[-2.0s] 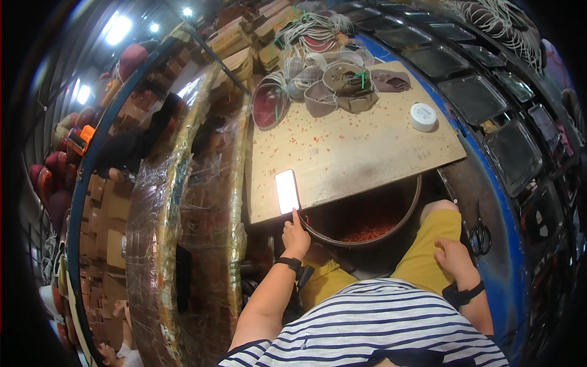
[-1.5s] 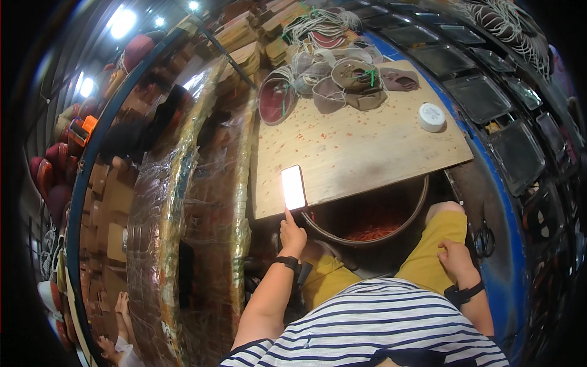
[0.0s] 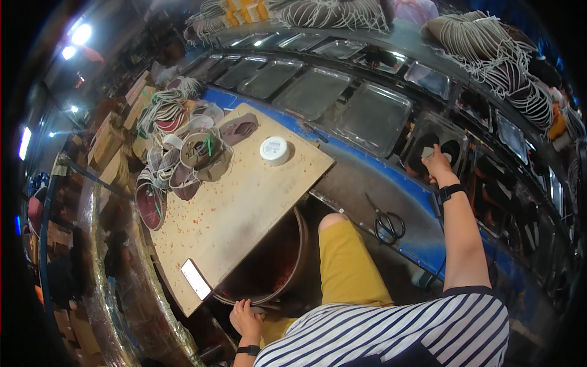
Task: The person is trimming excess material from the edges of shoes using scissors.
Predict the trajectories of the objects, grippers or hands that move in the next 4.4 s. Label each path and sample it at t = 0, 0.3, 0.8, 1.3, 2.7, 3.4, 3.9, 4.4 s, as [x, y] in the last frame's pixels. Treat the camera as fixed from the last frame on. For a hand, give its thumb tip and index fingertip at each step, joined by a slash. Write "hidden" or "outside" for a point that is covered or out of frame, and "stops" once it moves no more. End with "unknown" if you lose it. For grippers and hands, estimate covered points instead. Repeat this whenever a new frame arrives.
black-handled scissors: [384, 221] [384, 221] [384, 221] [384, 221] [264, 299] [285, 289] [288, 302] [295, 297]
pair of black orange-soled shoes: [431, 155] [417, 152] [250, 260] [254, 268] [256, 312] [247, 307] [239, 299] [243, 291]
left hand: [255, 316]/[249, 302] [259, 314]/[253, 302] [261, 303]/[260, 299] [262, 281]/[260, 284] [254, 318]/[255, 312] [240, 311]/[248, 308] [233, 306]/[241, 302] [238, 298]/[241, 295]
right hand: [430, 156]/[438, 143] [404, 154]/[413, 148] [265, 284]/[265, 274] [348, 229]/[347, 222] [274, 309]/[285, 292] [292, 297]/[306, 287] [301, 311]/[311, 293] [305, 306]/[316, 291]

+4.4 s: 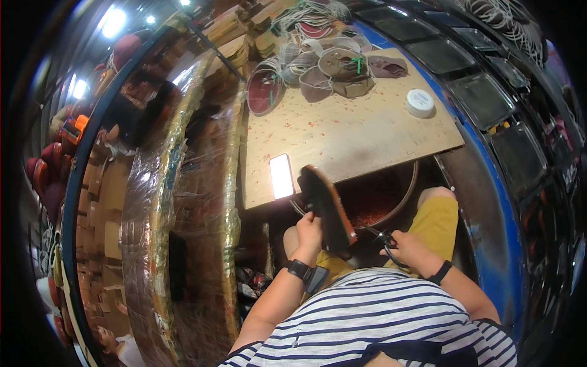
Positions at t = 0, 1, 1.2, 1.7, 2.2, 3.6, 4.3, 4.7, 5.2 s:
black-handled scissors: [384, 239] [399, 235] [404, 224] [561, 209] [544, 184] [382, 223] [359, 218] [370, 217] [365, 239]
pair of black orange-soled shoes: hidden hidden hidden [542, 201] [533, 194] [351, 192] [322, 229] [327, 235] [303, 216]
left hand: [318, 214]/[321, 213] [187, 306]/[172, 304] [208, 267]/[197, 263] [199, 248]/[195, 245] [238, 248]/[237, 244] [357, 200]/[349, 207] [315, 235]/[320, 232] [313, 236]/[319, 236] [296, 218]/[306, 215]
right hand: [380, 254]/[395, 246] [393, 245]/[408, 238] [400, 238]/[414, 231] [550, 196]/[555, 197] [543, 193]/[550, 185] [390, 232]/[394, 221] [354, 232]/[369, 224] [365, 231]/[382, 227] [367, 257]/[384, 244]

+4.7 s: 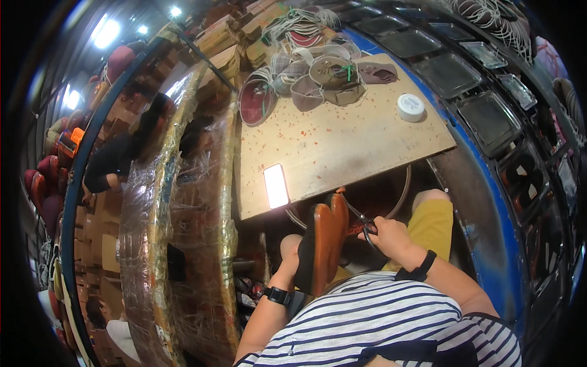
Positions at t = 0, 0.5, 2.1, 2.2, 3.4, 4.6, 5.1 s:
black-handled scissors: [365, 224] [362, 246] [472, 171] [483, 169] [374, 201] [364, 224] [369, 226]
pair of black orange-soled shoes: [324, 243] [298, 225] [176, 264] [176, 264] hidden hidden hidden
pair of black orange-soled shoes: [523, 183] [523, 183] [523, 183] [523, 183] [383, 156] [331, 228] [331, 245]
left hand: [310, 244]/[316, 244] [292, 228]/[302, 224] [190, 283]/[187, 278] [195, 277]/[193, 272] [287, 248]/[289, 245] [322, 235]/[327, 232] [320, 249]/[327, 247]
right hand: [361, 237]/[378, 233] [364, 263]/[381, 249] [475, 178]/[476, 171] [487, 174]/[487, 166] [388, 198]/[391, 191] [358, 238]/[371, 227] [363, 240]/[380, 235]

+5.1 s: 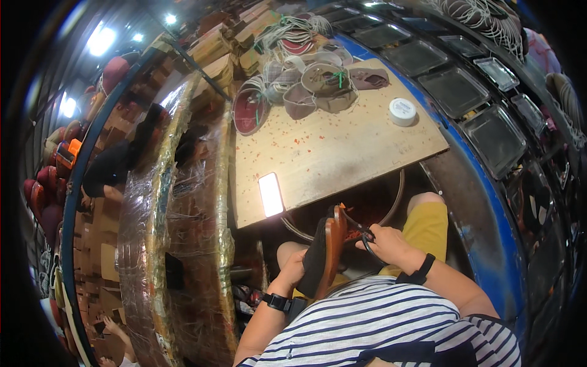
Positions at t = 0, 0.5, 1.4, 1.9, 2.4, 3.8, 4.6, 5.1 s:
black-handled scissors: [363, 231] [356, 251] [374, 247] [382, 227] [515, 183] [365, 240] [355, 224] [350, 235]
pair of black orange-soled shoes: [325, 251] [291, 233] [204, 269] [183, 321] [182, 329] stops
pair of black orange-soled shoes: [532, 204] [532, 204] hidden hidden [522, 172] [330, 200] [311, 224] [309, 239]
left hand: [316, 256]/[322, 253] [289, 232]/[298, 226] [214, 277]/[218, 278] [186, 315]/[178, 311] [228, 258]/[228, 253] [335, 218]/[338, 216] [312, 231]/[317, 229] [312, 243]/[316, 242]
right hand: [357, 245]/[374, 240] [358, 268]/[373, 255] [368, 259]/[383, 248] [384, 241]/[395, 231] [515, 192]/[521, 182] [376, 234]/[374, 226] [351, 241]/[362, 226] [344, 251]/[355, 235]

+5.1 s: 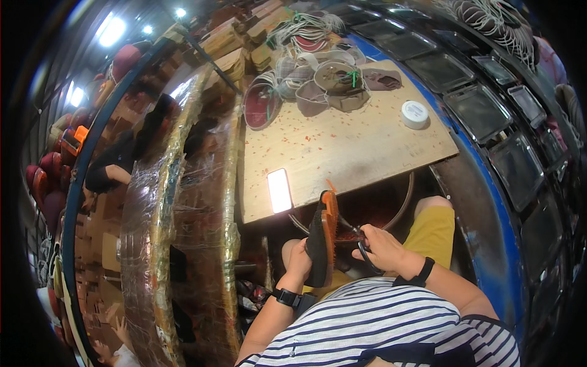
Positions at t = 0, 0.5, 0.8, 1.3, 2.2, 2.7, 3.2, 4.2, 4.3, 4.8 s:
black-handled scissors: [359, 236] [369, 234] [368, 231] [365, 257] [392, 247] [401, 234] [406, 219] [438, 212] stops
pair of black orange-soled shoes: [322, 239] [324, 241] [330, 248] [306, 230] [333, 207] [246, 234] hidden hidden hidden hidden
left hand: [319, 242]/[323, 241] [318, 243]/[323, 243] [323, 249]/[330, 248] [301, 230]/[308, 228] [346, 230]/[341, 224] [280, 268]/[271, 270] [183, 314]/[179, 314] [275, 190]/[276, 198] stops
right hand: [352, 251]/[363, 236] [363, 244]/[377, 242] [363, 242]/[379, 239] [368, 272]/[380, 257] [387, 261]/[400, 253] [396, 246]/[408, 239] [405, 231]/[418, 225] [441, 224]/[445, 213] stops

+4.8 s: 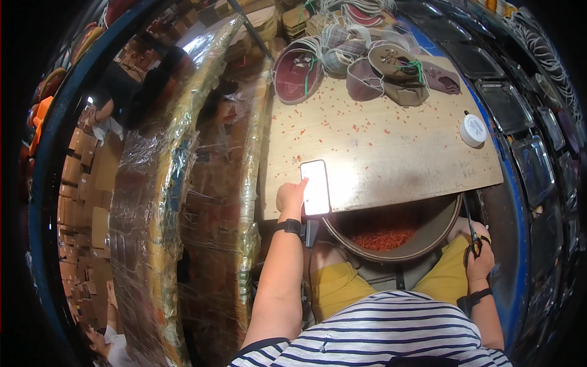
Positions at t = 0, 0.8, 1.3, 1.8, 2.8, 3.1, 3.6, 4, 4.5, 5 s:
left hand: [308, 180]/[299, 192] [307, 176]/[301, 193] [320, 188]/[300, 189] [302, 179]/[301, 190] [304, 187]/[300, 190] [310, 192]/[301, 188] [316, 190]/[300, 188] [311, 196]/[295, 190] [314, 204]/[302, 187] [305, 209]/[303, 187]

